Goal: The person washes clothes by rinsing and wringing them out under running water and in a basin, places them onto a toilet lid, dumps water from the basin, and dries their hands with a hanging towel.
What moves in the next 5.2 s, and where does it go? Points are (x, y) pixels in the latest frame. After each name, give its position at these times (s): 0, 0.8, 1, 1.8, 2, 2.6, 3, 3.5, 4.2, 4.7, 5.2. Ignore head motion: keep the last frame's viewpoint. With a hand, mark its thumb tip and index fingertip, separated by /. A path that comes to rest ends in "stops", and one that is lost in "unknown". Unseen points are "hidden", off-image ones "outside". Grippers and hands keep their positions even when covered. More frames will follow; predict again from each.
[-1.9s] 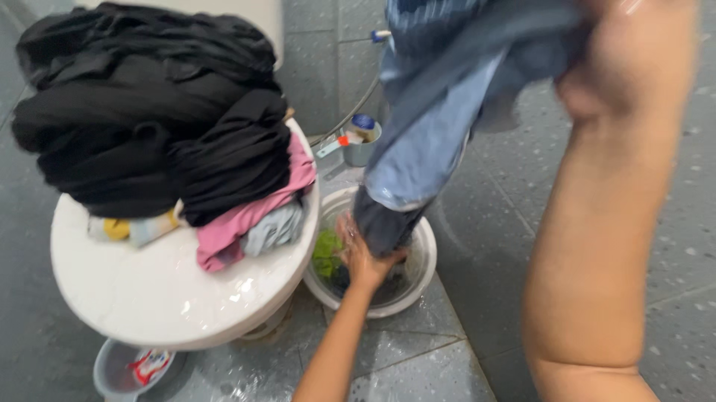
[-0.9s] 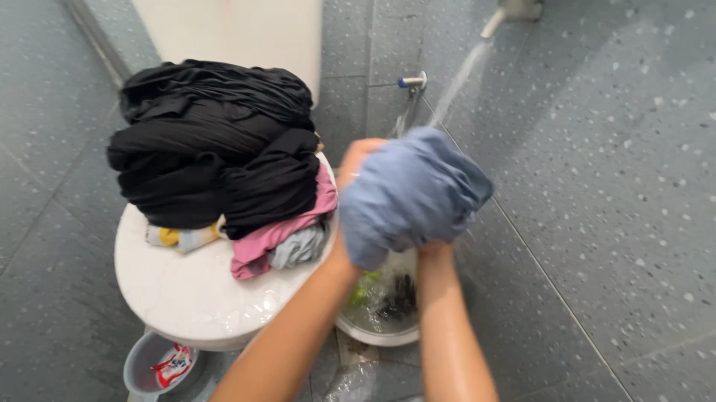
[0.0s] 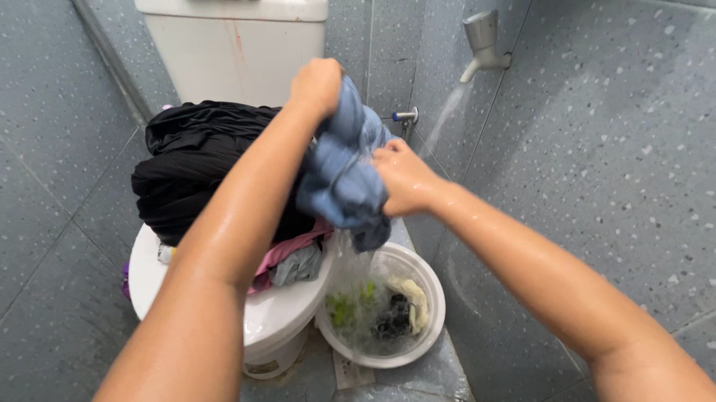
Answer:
light blue denim pants: (347, 168) (318, 34) (244, 46) (233, 98) (242, 104) (210, 125) stops
lime green garment: (349, 304) (349, 304) (349, 304) (349, 304) (349, 304) (349, 304) (347, 300) (350, 320) (365, 293) (377, 278) (374, 182)
cream garment with brown trim: (413, 301) (413, 301) (413, 301) (413, 301) (413, 301) (413, 301) (413, 301) (413, 301) (358, 327) (382, 313) (386, 225)
pale blue-white garment: hidden hidden hidden hidden hidden hidden (382, 348) (387, 337) (395, 319) (411, 310) (421, 200)
small black sock: (393, 317) (393, 317) (393, 317) (393, 317) (393, 317) (393, 317) (393, 317) (390, 328) (386, 342) hidden hidden
left hand: (333, 80)/(337, 76) (226, 14)/(233, 13) (64, 23)/(67, 11) (128, 153)/(117, 141) (138, 87)/(111, 79) (381, 184)/(361, 146) (364, 330)/(360, 311) (359, 358)/(354, 350) (356, 295)/(370, 294) (373, 275)/(372, 271) (374, 180)/(364, 169)
right hand: (384, 203)/(370, 180) (362, 79)/(357, 64) (311, 77)/(292, 75) (305, 151)/(304, 145) (311, 156)/(309, 143) (363, 319)/(383, 302) (373, 309)/(382, 296) (370, 340)/(368, 309) (392, 296)/(382, 288) (404, 281)/(388, 278) (415, 175)/(393, 168)

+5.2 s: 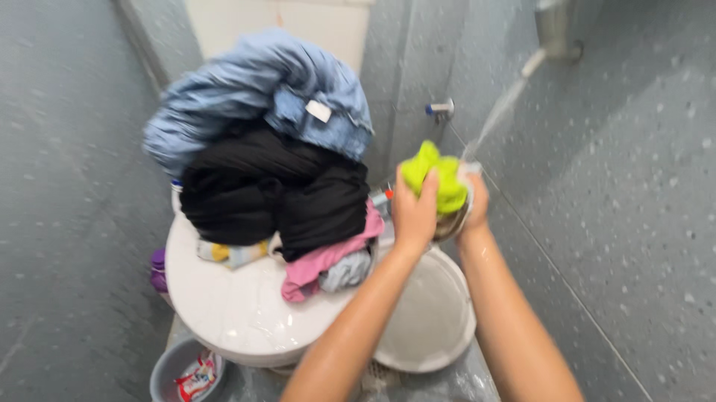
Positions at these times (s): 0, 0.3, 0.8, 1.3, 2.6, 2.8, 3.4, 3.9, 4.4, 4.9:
white plastic basin: (416, 307) (416, 307) (416, 307) (416, 307) (417, 301) (417, 317) (435, 326) (454, 309) (445, 280) (424, 265)
lime green garment: (434, 179) outside (233, 77) (225, 86) (218, 115) stops
cream garment with brown trim: (447, 223) (354, 68) (316, 71) (288, 73) (300, 117) stops
pale blue-white garment: (468, 195) outside (279, 120) (297, 125) (312, 163) stops
small black sock: hidden hidden (306, 52) (313, 90) stops
left hand: (433, 176)/(420, 164) outside (282, 71)/(270, 60) (279, 75)/(266, 59) (418, 318)/(408, 289) (365, 351)/(354, 330) (370, 337)/(366, 339) (410, 346)/(404, 350) (424, 326)/(426, 334) (381, 316)/(374, 308)
right hand: (470, 171)/(446, 162) outside (273, 141)/(261, 69) (580, 46)/(544, 12) (460, 305)/(472, 294) (468, 348)/(478, 344) (487, 338)/(489, 333) (473, 313)/(480, 307) (439, 296)/(454, 301) (465, 283)/(463, 276)

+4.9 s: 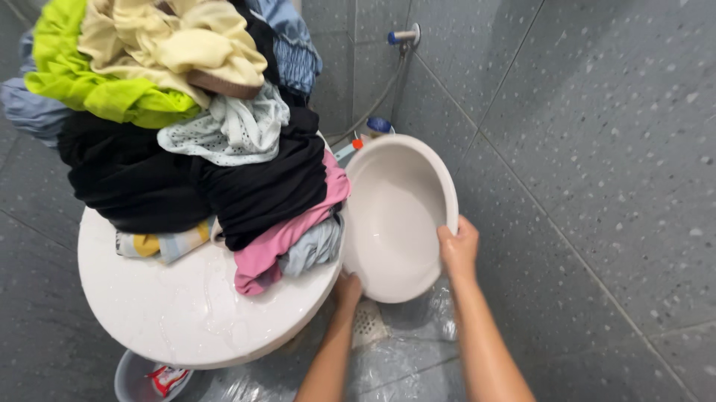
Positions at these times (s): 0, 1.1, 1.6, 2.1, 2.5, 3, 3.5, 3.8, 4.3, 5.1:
white plastic basin: (396, 219) (382, 217) stops
cream garment with brown trim: (177, 47) outside outside (294, 105) (449, 234) (416, 272) (444, 306) (410, 291) (417, 274) (360, 264)
left hand: (357, 273)/(349, 266) outside (216, 92)/outside (250, 104)/outside (423, 250)/(426, 216) (436, 269)/(426, 255) (446, 306)/(443, 293) (416, 290)/(414, 276) (385, 245)/(393, 243) (388, 233)/(360, 226)
right hand: (440, 234)/(438, 226) (335, 107)/(362, 43) outside unknown

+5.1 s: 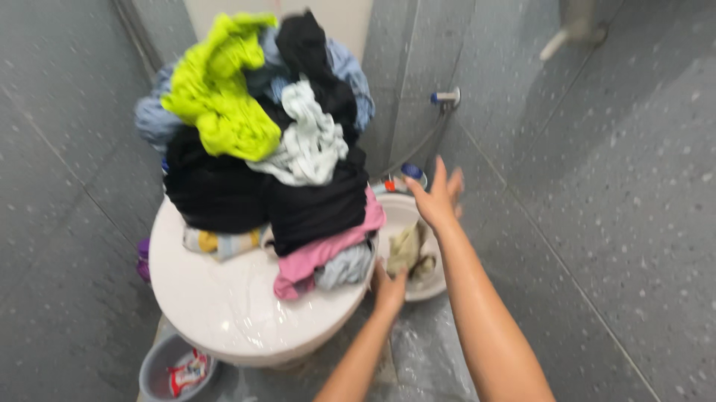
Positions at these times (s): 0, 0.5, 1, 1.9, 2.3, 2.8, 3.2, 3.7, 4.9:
lime green garment: (222, 89) (214, 88) (426, 87) (440, 322) (435, 290) (422, 296) (423, 268) (384, 234) (384, 234)
pale blue-white garment: (305, 140) (306, 121) (496, 118) hidden hidden hidden hidden (387, 249) (387, 249)
small black sock: (311, 56) (311, 56) (311, 56) (311, 56) (311, 56) (311, 56) (311, 56) (311, 56) (392, 290)
left hand: (406, 267)/(380, 257) (440, 278)/(431, 255) (385, 227)/(411, 223) (461, 340)/(454, 292) (419, 268)/(420, 263) (417, 274)/(432, 277) (393, 279)/(401, 284) (383, 259)/(376, 255) (387, 252)/(411, 260)
right hand: (410, 177)/(432, 154) (256, 156)/(235, 125) outside (449, 310)/(419, 310) (454, 277)/(443, 268) (415, 282)/(423, 285) (445, 241)/(444, 241) (353, 99)/(373, 74) (362, 124)/(374, 110)

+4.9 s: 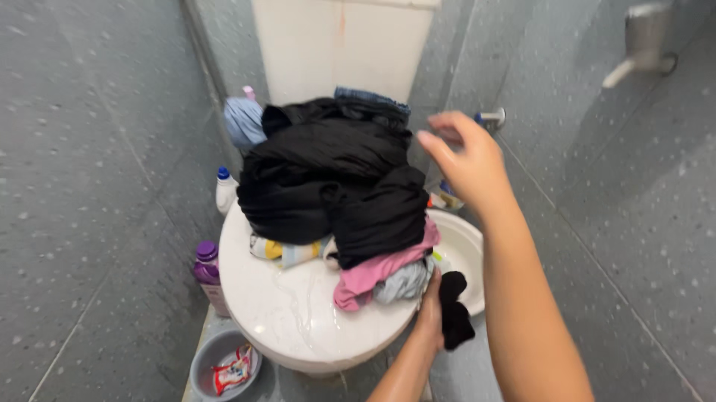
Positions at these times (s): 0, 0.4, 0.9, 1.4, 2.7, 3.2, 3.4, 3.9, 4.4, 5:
small black sock: (454, 310) (478, 315) (468, 283) (460, 257) stops
small black garment: (380, 218) (380, 218) (380, 218) (380, 218) (488, 334) (489, 258) (433, 269) stops
pink and grey clothes bunch: (386, 276) (386, 276) (386, 276) (386, 276) (443, 285) (458, 256) stops
black garment: (322, 151) (322, 151) (322, 151) (322, 151) (322, 151) (322, 151) (322, 151) (368, 139) (549, 249) (502, 277)
left hand: (437, 271)/(461, 281) (492, 313)/(480, 301) (465, 292)/(465, 313) (461, 311)/(444, 294) (484, 309)/(469, 310) (477, 247)/(437, 254) (459, 273)/(431, 264) (493, 286)/(468, 262) (550, 330)/(489, 239) (481, 268)/(473, 242)
right hand: (429, 145)/(439, 132) (475, 311)/(458, 312) (469, 316)/(456, 318) (449, 238)/(457, 228) (498, 311)/(470, 308) (498, 239)/(474, 247) (440, 214)/(463, 180) (429, 136)/(433, 109) (571, 206)/(542, 169) (592, 320)/(554, 295)

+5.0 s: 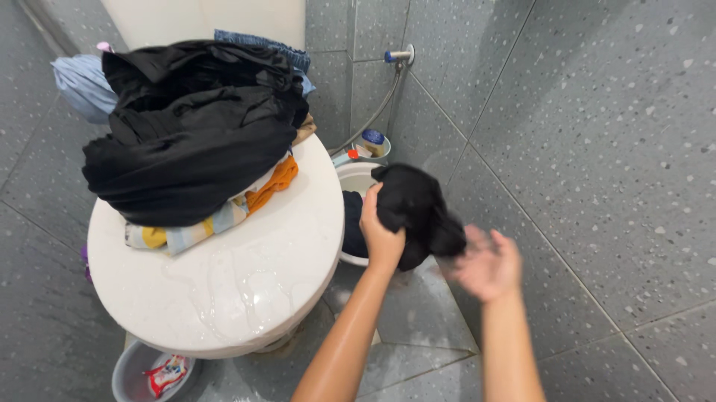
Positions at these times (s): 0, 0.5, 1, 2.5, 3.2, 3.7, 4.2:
black garment: (416, 214) (395, 214) (363, 250) (359, 223) stops
black garment: (185, 170) (185, 170) (185, 170) (156, 170) (405, 177) (478, 204) (396, 151)
left hand: (396, 210)/(386, 185) (362, 201)/(382, 193) (375, 224)/(390, 231) (391, 208)/(384, 199) (389, 180)/(349, 153) (495, 222)/(450, 186) (380, 148)/(352, 157)
right hand: (496, 239)/(465, 223) (428, 203)/(418, 193) (376, 289)/(370, 263) (229, 167)/(216, 129) (455, 186)/(453, 156) (474, 220)/(440, 199) (427, 161)/(411, 163)

